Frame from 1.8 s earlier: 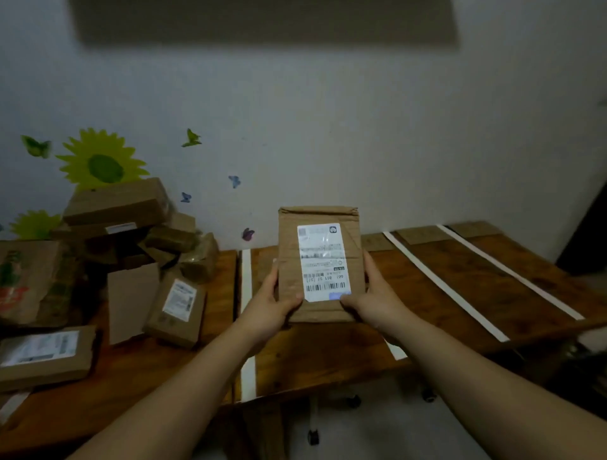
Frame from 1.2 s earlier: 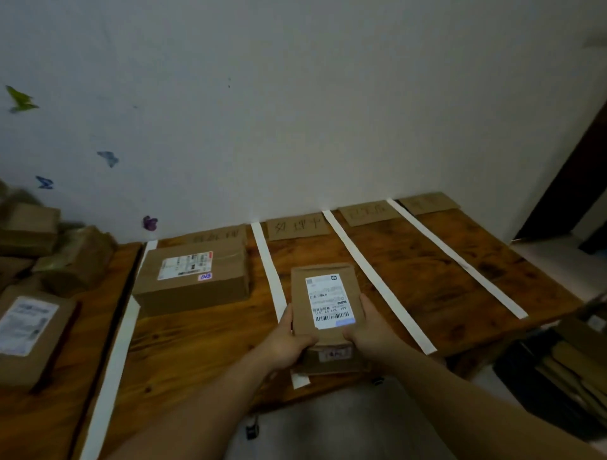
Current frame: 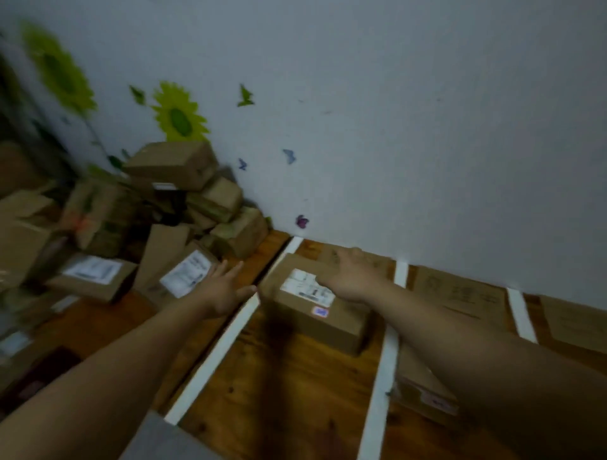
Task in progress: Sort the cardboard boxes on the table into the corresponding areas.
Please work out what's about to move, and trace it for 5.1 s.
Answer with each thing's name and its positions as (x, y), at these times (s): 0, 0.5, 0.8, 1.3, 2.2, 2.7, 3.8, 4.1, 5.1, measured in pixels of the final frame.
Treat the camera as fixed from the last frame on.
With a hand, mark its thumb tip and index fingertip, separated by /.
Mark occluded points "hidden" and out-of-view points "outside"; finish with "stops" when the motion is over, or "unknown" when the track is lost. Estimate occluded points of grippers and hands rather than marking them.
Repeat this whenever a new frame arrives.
thick cardboard box with blue-marked label: (429, 384) (429, 384) (429, 384) (429, 384) (429, 384) hidden (433, 349) (426, 352) (430, 337)
flat cardboard box with label and handwriting: (184, 276) (184, 276) (187, 285) (180, 272) (246, 292) outside (523, 386) (506, 393) (491, 379)
left hand: (254, 285)/(240, 259) (104, 287)/(96, 261) (145, 286)/(139, 264) (114, 261)/(127, 249) (160, 286)/(171, 239) (351, 410)/(374, 348) (450, 379)/(445, 326) (443, 379)/(438, 326) (174, 312)/(165, 277)
right hand: (315, 274)/(333, 247) (144, 280)/(171, 266) (156, 294)/(161, 289) (174, 243)/(205, 227) (222, 340)/(263, 315) outside (552, 403)/(564, 376) (525, 412)/(538, 386) (261, 276)/(272, 264)

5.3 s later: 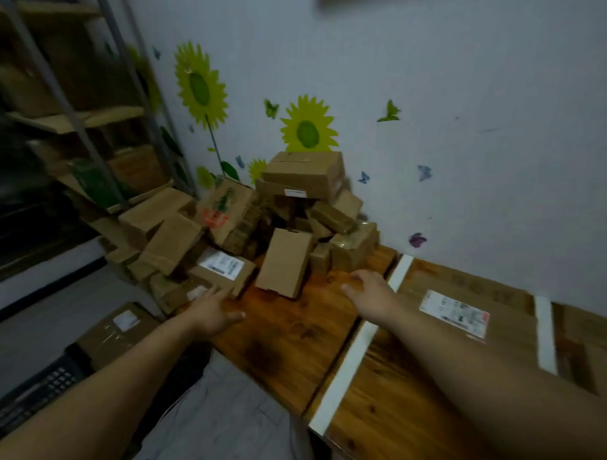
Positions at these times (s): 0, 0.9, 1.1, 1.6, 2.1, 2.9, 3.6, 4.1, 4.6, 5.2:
flat cardboard box with red stamp and sticker: (285, 262) (285, 272) (286, 263) (277, 257) (341, 231) outside outside outside outside outside
left hand: (247, 309)/(230, 279) (276, 258)/(268, 256) (249, 231)/(263, 248) (242, 241)/(246, 239) (292, 244)/(293, 219) outside outside outside (564, 382)/(537, 345) (202, 290)/(186, 267)
right hand: (340, 280)/(348, 272) (285, 275)/(298, 264) (306, 242)/(300, 253) (278, 253)/(282, 250) (341, 270)/(350, 254) outside outside outside outside (288, 290)/(301, 266)

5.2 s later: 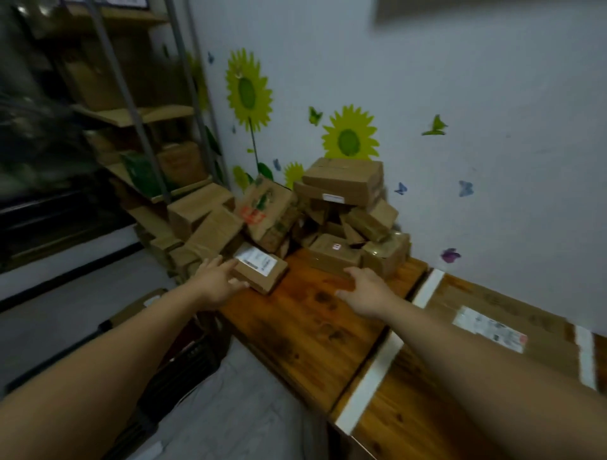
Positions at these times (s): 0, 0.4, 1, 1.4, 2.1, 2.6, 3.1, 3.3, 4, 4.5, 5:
small cardboard box with yellow-cornered label: (215, 234) (214, 234) (223, 243) (242, 222) (344, 235) (593, 370) outside hidden hidden hidden hidden
left hand: (251, 278)/(236, 255) (199, 235)/(190, 228) (192, 232)/(193, 236) (191, 218)/(197, 224) (288, 227)/(292, 217) (485, 320)/(499, 308) outside outside unknown
right hand: (331, 287)/(343, 266) (254, 241)/(266, 226) (209, 217)/(227, 206) (252, 195)/(251, 210) (352, 275)/(370, 253) outside unknown

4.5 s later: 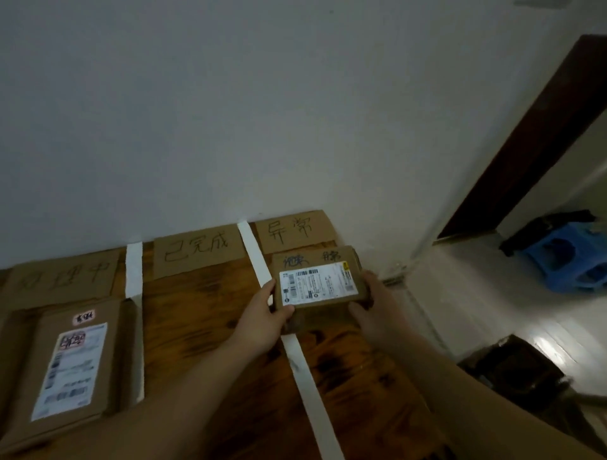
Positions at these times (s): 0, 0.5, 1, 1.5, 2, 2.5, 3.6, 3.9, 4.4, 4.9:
small cardboard box with yellow-cornered label: (319, 285) (311, 264) (315, 262) stops
left hand: (288, 305)/(279, 273) (297, 290)/(288, 266) (142, 339)/(110, 308) unknown
right hand: (349, 303)/(349, 276) (339, 271)/(334, 257) (212, 289)/(209, 263) unknown

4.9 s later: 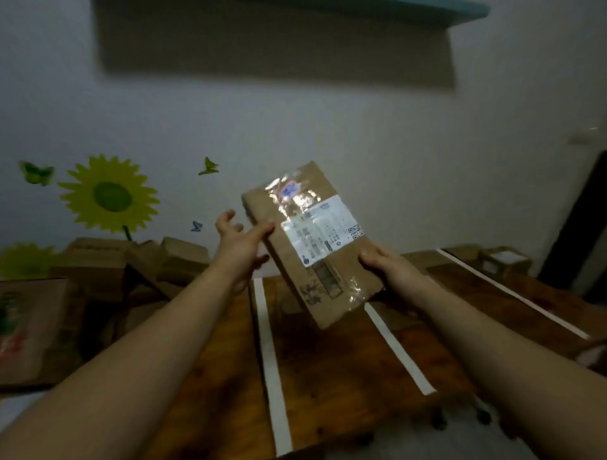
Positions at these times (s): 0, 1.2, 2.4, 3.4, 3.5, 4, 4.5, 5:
long taped cardboard box with blue sticker: (313, 244) (529, 239) (574, 279) (550, 281) stops
left hand: (272, 224)/(241, 207) (500, 234)/(479, 203) (568, 273)/(549, 268) (544, 272)/(517, 266) (537, 267)/(508, 261) (467, 297)/(432, 283) (332, 339)/(288, 326) (111, 357)/(53, 342)
right hand: (356, 254)/(348, 249) (586, 251)/(586, 243) outside (564, 269)/(561, 260) (554, 258)/(546, 251) (486, 272)/(465, 265) (363, 292)/(347, 286) (180, 307)/(170, 289)

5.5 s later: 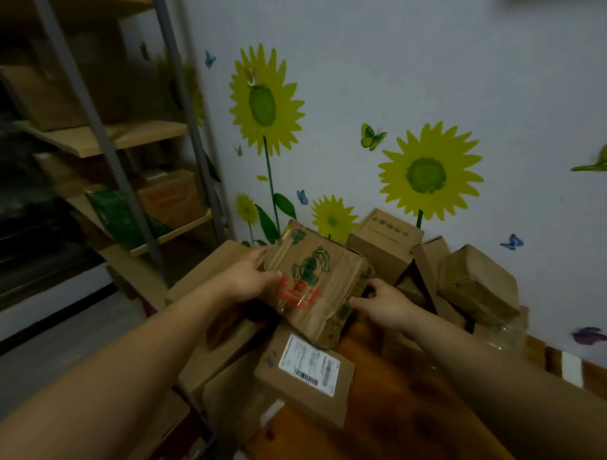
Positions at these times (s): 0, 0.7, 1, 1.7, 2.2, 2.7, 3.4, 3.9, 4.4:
square cardboard box with red and green print: (313, 282) (326, 273) (338, 258) (461, 303) outside outside outside outside outside
left hand: (283, 267)/(266, 243) (294, 201)/(298, 224) (279, 205)/(286, 240) (348, 342)/(356, 281) outside outside outside (312, 459)/(305, 394) (267, 382)/(267, 350)
right hand: (345, 295)/(364, 282) (360, 239)/(387, 239) (384, 260)/(404, 249) outside unknown

